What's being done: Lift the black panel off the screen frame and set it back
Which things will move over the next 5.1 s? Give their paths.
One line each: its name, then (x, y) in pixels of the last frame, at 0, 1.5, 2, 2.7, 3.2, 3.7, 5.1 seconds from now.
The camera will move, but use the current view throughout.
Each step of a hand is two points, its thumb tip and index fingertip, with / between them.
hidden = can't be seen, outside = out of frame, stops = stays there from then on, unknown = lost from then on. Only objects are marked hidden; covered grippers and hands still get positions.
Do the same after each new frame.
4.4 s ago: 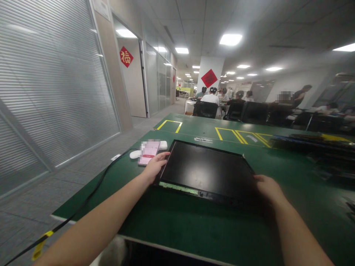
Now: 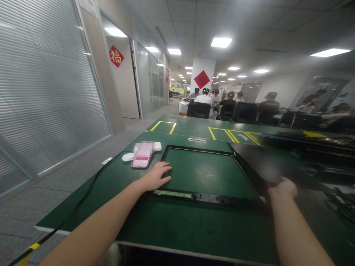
flat black display panel: hidden hidden hidden (261, 164) (263, 165) (15, 19) hidden
left hand: (170, 178)/(172, 169) (171, 178)/(173, 169) (171, 178)/(173, 169) (163, 155)/(165, 160) (157, 151)/(166, 151) (153, 152)/(156, 147) (166, 162)/(169, 152)

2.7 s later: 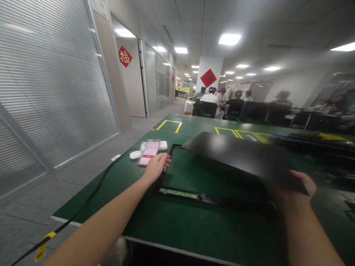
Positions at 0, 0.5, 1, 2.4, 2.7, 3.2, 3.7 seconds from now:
flat black display panel: (275, 168) (276, 169) (36, 21) hidden hidden hidden hidden
left hand: (169, 153)/(170, 159) (163, 150)/(172, 150) (160, 151)/(162, 146) (172, 161)/(175, 151) (173, 162)/(177, 154) (171, 161)/(174, 154) (171, 165)/(173, 157)
right hand: (288, 172)/(287, 164) (290, 173)/(287, 166) (253, 171)/(249, 171) (264, 168)/(261, 169) (262, 169)/(260, 171) unknown

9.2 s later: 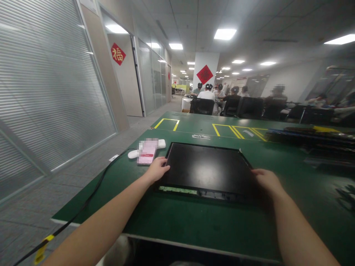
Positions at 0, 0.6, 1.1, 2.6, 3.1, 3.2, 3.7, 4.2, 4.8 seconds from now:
left hand: (169, 167)/(171, 163) (168, 167)/(170, 163) (169, 169)/(171, 164) (173, 186)/(181, 171) (173, 185)/(181, 173) (174, 185)/(180, 173) (169, 163)/(171, 157) (156, 142)/(150, 139) (150, 150)/(145, 143)

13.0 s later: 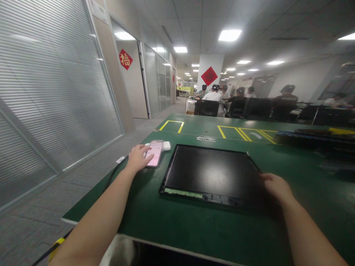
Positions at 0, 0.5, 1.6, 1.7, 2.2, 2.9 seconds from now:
left hand: (153, 154)/(151, 150) (171, 170)/(166, 176) (172, 158)/(167, 160) (172, 158)/(167, 160) (170, 161)/(170, 155) (173, 158)/(172, 154)

